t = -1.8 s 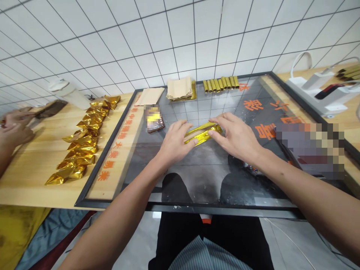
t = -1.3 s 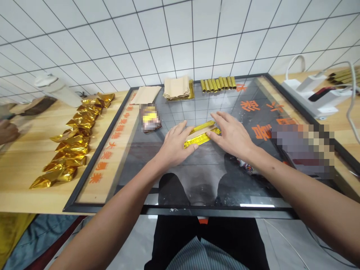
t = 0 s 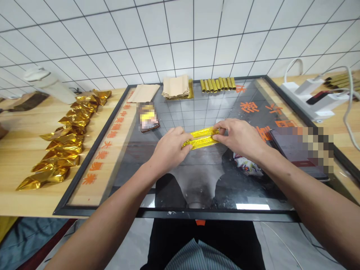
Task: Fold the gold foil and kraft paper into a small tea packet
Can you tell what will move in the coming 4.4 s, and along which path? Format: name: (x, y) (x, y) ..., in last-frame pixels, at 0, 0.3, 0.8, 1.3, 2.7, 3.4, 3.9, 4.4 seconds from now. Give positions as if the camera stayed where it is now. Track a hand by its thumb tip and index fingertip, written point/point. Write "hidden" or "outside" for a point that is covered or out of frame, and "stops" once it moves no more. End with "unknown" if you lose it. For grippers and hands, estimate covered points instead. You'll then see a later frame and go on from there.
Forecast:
left hand: (189, 144)/(192, 142) (190, 144)/(192, 145) (190, 144)/(191, 146) (190, 144)/(190, 146) (192, 164)/(190, 143) (196, 167)/(196, 147) (196, 166)/(197, 148) (188, 170)/(189, 153)
right hand: (216, 135)/(214, 132) (215, 133)/(210, 130) (201, 148)/(194, 141) (200, 150)/(194, 140) (193, 156)/(191, 136) stops

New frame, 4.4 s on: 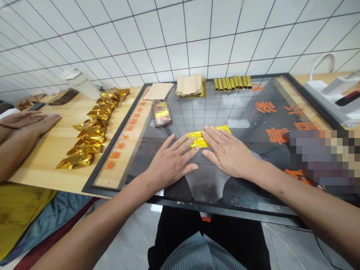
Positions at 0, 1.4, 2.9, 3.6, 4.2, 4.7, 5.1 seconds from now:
left hand: (197, 165)/(199, 149) (203, 159)/(196, 139) (215, 163)/(205, 136) (214, 162)/(206, 139) (215, 160)/(206, 139) (216, 159)/(208, 138) (211, 158)/(207, 138)
right hand: (203, 153)/(201, 133) (202, 152)/(201, 133) (202, 152)/(202, 133) (210, 147)/(208, 129) (218, 139)/(223, 120) (218, 142)/(218, 128) (205, 162)/(205, 138)

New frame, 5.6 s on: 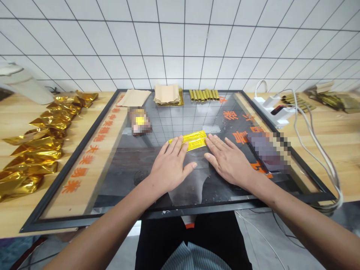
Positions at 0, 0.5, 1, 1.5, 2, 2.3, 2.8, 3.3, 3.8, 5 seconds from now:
left hand: (196, 163)/(187, 144) (195, 163)/(186, 144) (191, 162)/(187, 141) (196, 163)/(187, 144) (196, 164)/(187, 143) (184, 168)/(179, 148) (196, 175)/(193, 152) (195, 173)/(195, 159) (193, 172)/(194, 157) (180, 174)/(185, 159)
right hand: (206, 156)/(205, 140) (201, 161)/(200, 144) (182, 157)/(183, 139) (200, 144)/(202, 129) (186, 153)/(187, 137) stops

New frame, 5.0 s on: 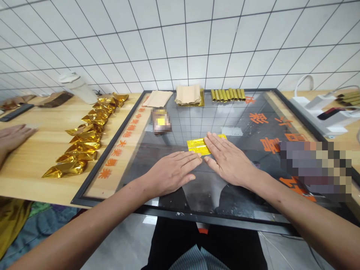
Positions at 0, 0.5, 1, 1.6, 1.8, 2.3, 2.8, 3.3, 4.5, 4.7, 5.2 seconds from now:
left hand: (196, 177)/(202, 162) (190, 176)/(194, 162) (206, 166)/(207, 152) (203, 168)/(205, 153) (196, 157)/(199, 149) (196, 137)/(197, 140) (212, 156)/(208, 137) (214, 159)/(207, 140) (207, 149)/(200, 135) stops
right hand: (206, 158)/(205, 139) (205, 158)/(205, 139) (205, 158)/(205, 140) (205, 157)/(204, 139) (204, 157)/(204, 139) (204, 158)/(204, 140) (206, 158)/(204, 139) (212, 153)/(213, 137) (213, 154)/(216, 139) (217, 147)/(223, 132) (205, 148)/(206, 134)

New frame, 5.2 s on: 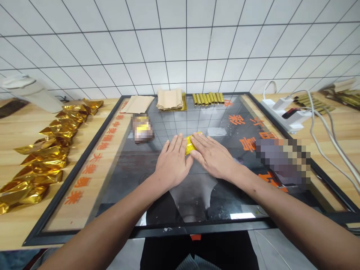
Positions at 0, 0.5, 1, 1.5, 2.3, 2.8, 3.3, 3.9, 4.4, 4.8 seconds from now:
left hand: (191, 154)/(187, 139) (191, 153)/(187, 137) (192, 157)/(183, 140) (181, 164)/(171, 146) (195, 163)/(187, 140) (182, 170)/(178, 148) (175, 172)/(173, 153) (187, 170)/(190, 149) (173, 180)/(181, 157) (172, 181)/(183, 159)
right hand: (191, 154)/(191, 139) (185, 151)/(186, 133) (186, 151)/(187, 136) (184, 151)/(186, 136) (184, 153)/(186, 136) (183, 152)/(185, 136) (184, 151)/(186, 136) (185, 150)/(186, 136) (185, 150)/(186, 136) (188, 147)/(185, 136)

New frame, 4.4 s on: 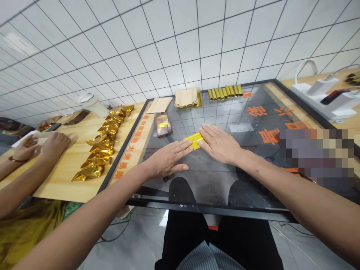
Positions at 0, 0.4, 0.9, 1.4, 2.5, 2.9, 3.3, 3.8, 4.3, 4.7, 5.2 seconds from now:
left hand: (188, 168)/(195, 149) (187, 169)/(196, 150) (198, 164)/(198, 147) (202, 164)/(202, 146) (188, 167)/(192, 154) (188, 167)/(192, 154) (193, 154)/(193, 145) (199, 153)/(199, 139) (187, 158)/(188, 147) (187, 154)/(187, 143) (203, 155)/(202, 140)

